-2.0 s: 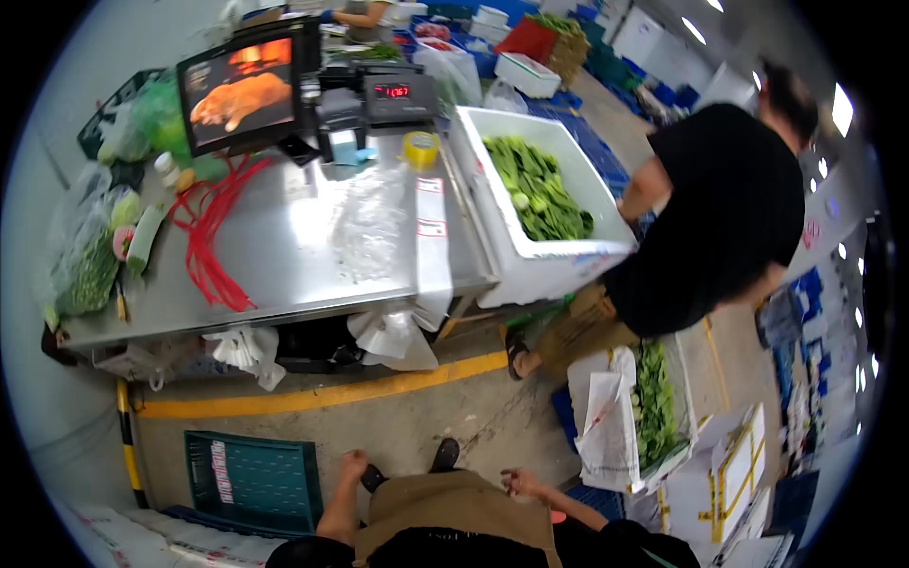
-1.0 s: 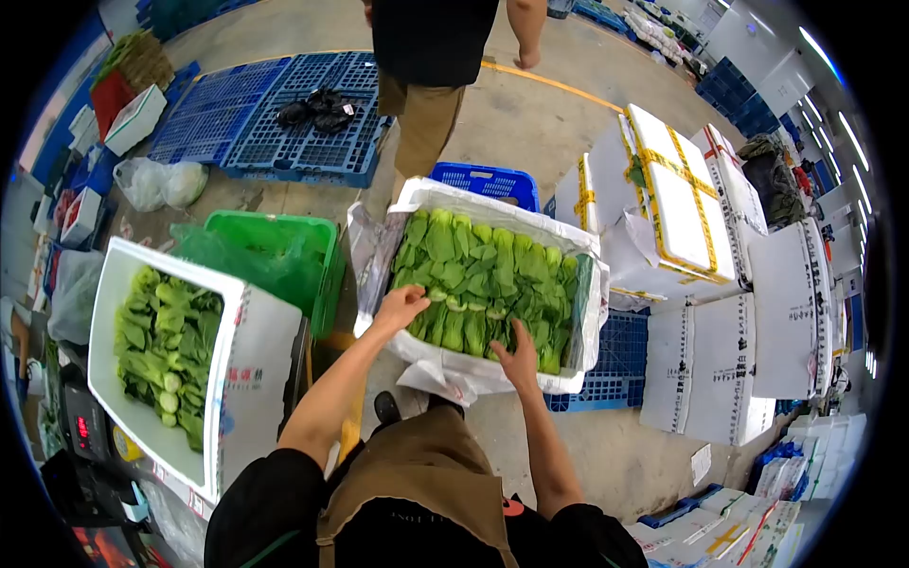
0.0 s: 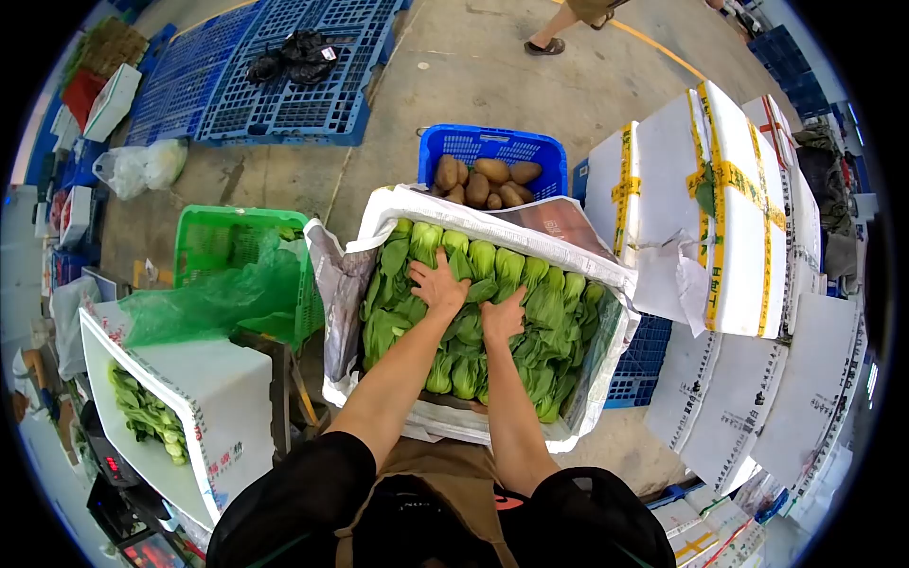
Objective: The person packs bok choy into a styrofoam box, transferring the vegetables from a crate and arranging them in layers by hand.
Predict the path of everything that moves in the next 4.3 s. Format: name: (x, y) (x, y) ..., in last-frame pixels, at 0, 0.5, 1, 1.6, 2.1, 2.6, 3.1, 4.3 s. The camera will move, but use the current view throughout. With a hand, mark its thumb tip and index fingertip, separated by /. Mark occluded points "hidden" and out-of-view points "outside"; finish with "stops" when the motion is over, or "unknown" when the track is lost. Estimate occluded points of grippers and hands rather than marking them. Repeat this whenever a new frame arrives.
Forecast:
bunch of bok choy: (474, 280) (476, 282) (477, 283) (483, 290) (200, 353) (118, 445) (133, 433) hidden
left hand: (464, 283)/(436, 250) (452, 278)/(439, 261) (453, 283)/(439, 257) (459, 312)/(454, 308) (204, 438)/(167, 398) (137, 468)/(123, 471) (128, 449)/(123, 452) (389, 343)/(385, 324)
right hand: (489, 306)/(525, 288) (501, 295)/(519, 280) (482, 302)/(499, 288) (503, 304)/(506, 296) (252, 421)/(271, 387) (121, 440)/(118, 437) (119, 426)/(110, 414) (538, 293)/(577, 287)

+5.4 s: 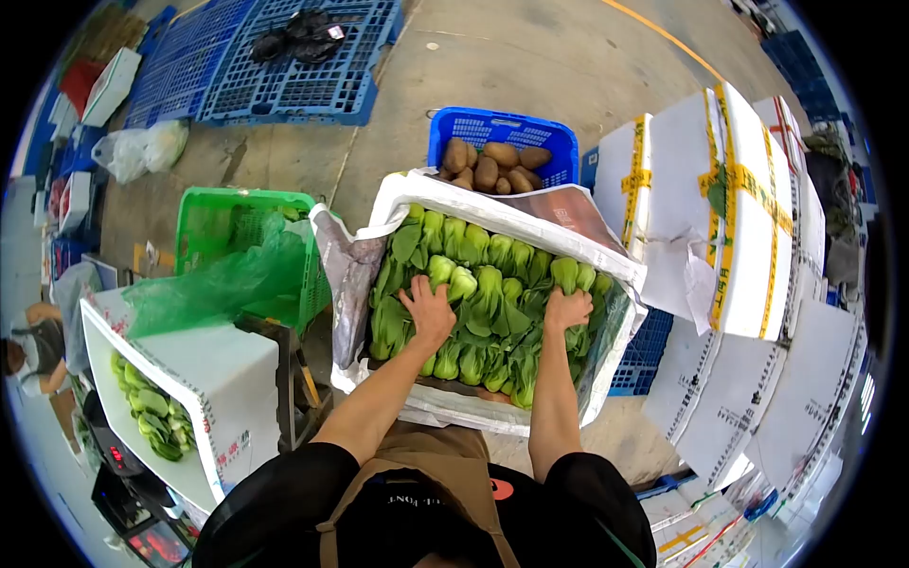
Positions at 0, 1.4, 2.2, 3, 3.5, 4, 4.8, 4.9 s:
small bunch of bok choy: (446, 287) (169, 403) hidden hidden hidden (173, 401) stops
small bunch of bok choy: (571, 287) (162, 375) (169, 371) stops
bunch of bok choy: hidden hidden (378, 448) (523, 316) (513, 306) (329, 307) (187, 440) (188, 436)
left hand: (443, 306)/(442, 288) (180, 405)/(165, 402) (148, 421)/(136, 410) (498, 319)/(499, 291) (500, 310)/(499, 292) (320, 350)/(296, 314) (204, 449)/(192, 454) (203, 447)/(194, 453)
right hand: (559, 288)/(574, 292) (172, 385)/(154, 359) (192, 417)/(166, 402) (517, 316)/(547, 312) (521, 312)/(548, 311) (382, 301)/(423, 267) (190, 435)/(183, 426) (189, 432)/(185, 422)

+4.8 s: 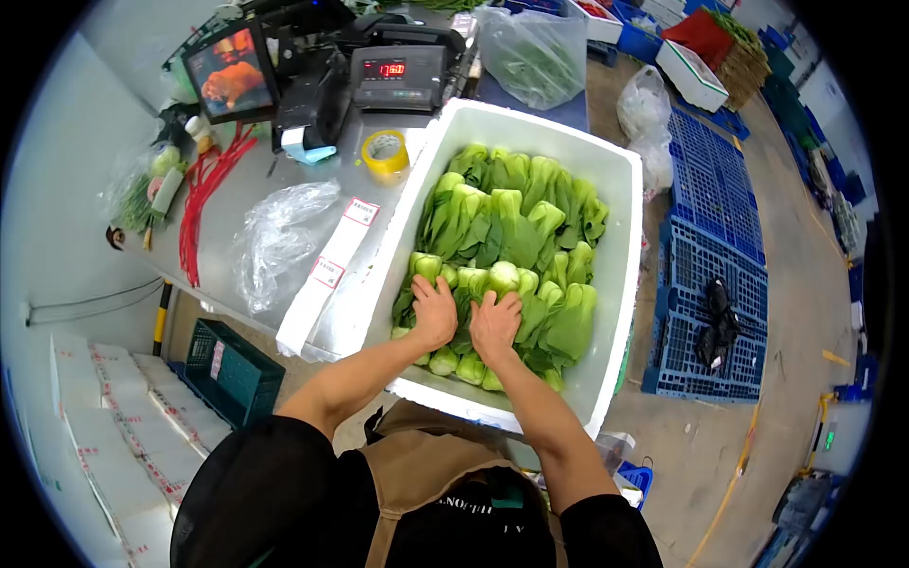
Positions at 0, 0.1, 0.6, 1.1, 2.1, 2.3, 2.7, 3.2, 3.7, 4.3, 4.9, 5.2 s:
bunch of bok choy: hidden hidden (540, 543) (540, 543) (537, 547) (537, 550) outside (711, 539) (444, 347) (497, 386) stops
left hand: (442, 305)/(434, 280) (444, 303)/(432, 279) (606, 459)/(618, 445) (546, 535)/(558, 519) (538, 543)/(560, 524) (537, 548)/(561, 529) (549, 564)/(577, 546) (679, 544)/(736, 511) (436, 340)/(423, 302) (447, 327)/(453, 286) (532, 490)/(542, 471) (534, 490)/(534, 478)
right hand: (473, 302)/(490, 301) (475, 301)/(489, 299) (605, 493)/(622, 492) (540, 548)/(540, 565) (533, 552)/(534, 557) (532, 559)/(533, 562) outside (708, 556)/(720, 559) (466, 333)/(475, 329) (532, 408)/(547, 400) (545, 503)/(548, 519) (547, 523)/(544, 534)

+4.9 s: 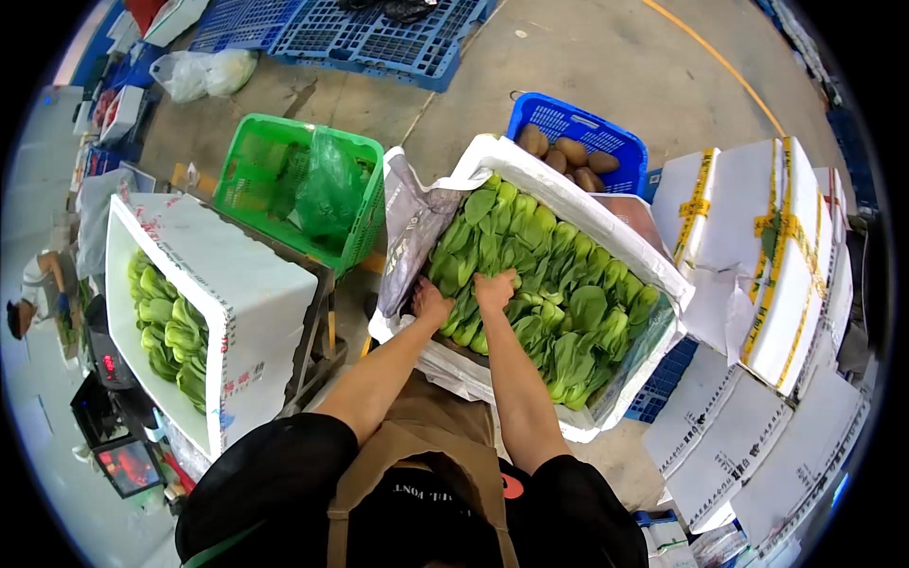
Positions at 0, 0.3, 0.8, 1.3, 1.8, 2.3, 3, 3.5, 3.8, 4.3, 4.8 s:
bunch of bok choy: (463, 287) (468, 296) (462, 308) (462, 306) (465, 295) (67, 382) (190, 350) (202, 348) stops
left hand: (446, 293)/(420, 277) (440, 294)/(425, 290) (439, 308)/(419, 288) (448, 308)/(437, 293) (450, 327)/(465, 303) (82, 423)/(83, 392) (198, 383)/(203, 379) (207, 355)/(200, 330) (205, 353)/(198, 329) (210, 354)/(195, 330) (429, 320)/(427, 305)
right hand: (478, 276)/(514, 270) (495, 288)/(529, 286) (459, 323)/(500, 301) (464, 317)/(485, 302) (495, 334)/(516, 288) (75, 405)/(58, 368) (175, 338)/(171, 316) (142, 280)/(130, 244) (162, 278)/(145, 258) (135, 299)/(120, 283) (521, 272)/(540, 265)

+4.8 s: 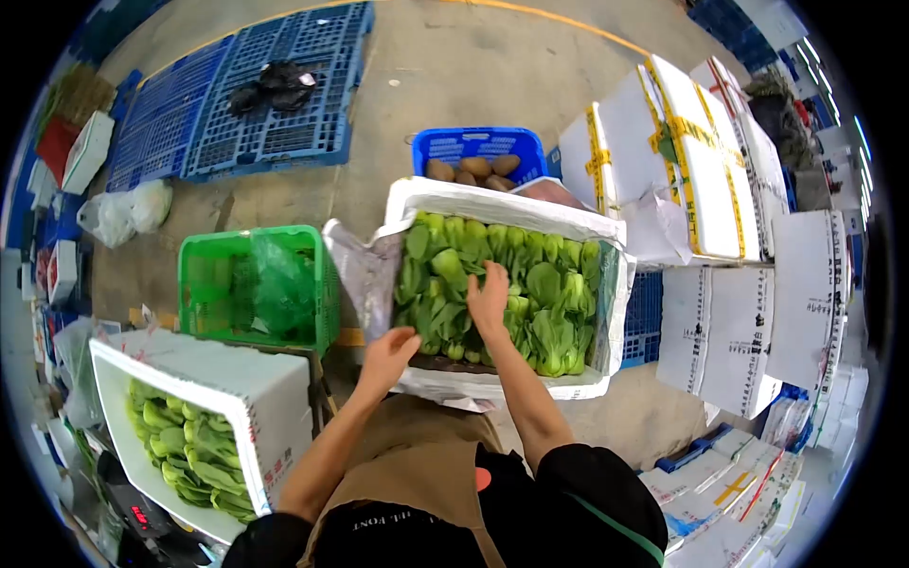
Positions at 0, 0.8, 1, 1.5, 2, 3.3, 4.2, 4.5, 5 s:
bok choy head: (450, 273) (453, 280) (468, 281) (479, 279) (310, 340) (158, 428) hidden hidden hidden
small bunch of bok choy: (575, 291) (581, 275) (580, 273) (580, 256) (416, 246) (162, 410) hidden hidden hidden
left hand: (417, 341)/(410, 333) (459, 280)/(439, 280) (476, 285)/(458, 284) (484, 284)/(469, 277) (304, 369)/(292, 315) (160, 412)/(146, 416) (329, 348)/(326, 331) (504, 347)/(483, 341) (526, 346)/(501, 335)
right hand: (473, 276)/(486, 263) (565, 277)/(595, 270) (562, 278)/(593, 270) (571, 271)/(590, 260) (443, 261)/(443, 210) (186, 410)/(162, 397) (536, 344)/(576, 320) (540, 340)/(572, 320) (546, 338)/(570, 313)

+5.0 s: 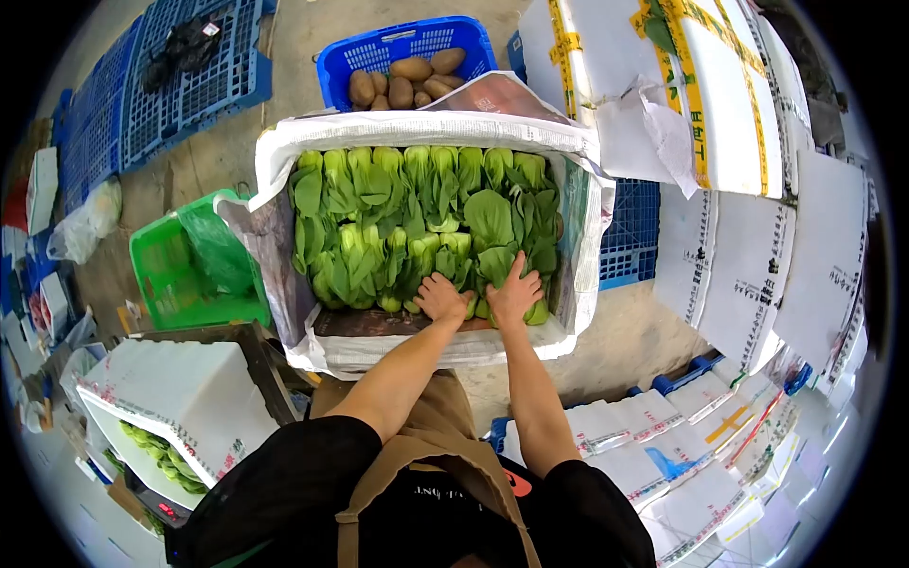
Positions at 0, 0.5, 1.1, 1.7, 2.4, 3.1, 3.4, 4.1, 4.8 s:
bunch of bok choy: (486, 281) (487, 295) (309, 305) (197, 524) (180, 524) (194, 482) (186, 479) hidden hidden
bunch of bok choy: (514, 223) (514, 223) (514, 223) (514, 223) (514, 223) (514, 223) (514, 223) (514, 223) (545, 238)
left hand: (471, 294)/(438, 283) (450, 296)/(441, 287) (307, 348)/(272, 307) (211, 527)/(214, 522) (224, 494)/(230, 497) (198, 485)/(192, 487) (200, 485)/(192, 480) (423, 326)/(422, 307) (494, 290)/(496, 254)
right hand: (494, 285)/(523, 253) (505, 284)/(535, 256) (326, 342)/(326, 264) (190, 529)/(181, 514) (171, 528)/(163, 511) (205, 487)/(193, 483) (193, 506)/(188, 501) (500, 247)/(537, 224) (549, 242)/(560, 232)

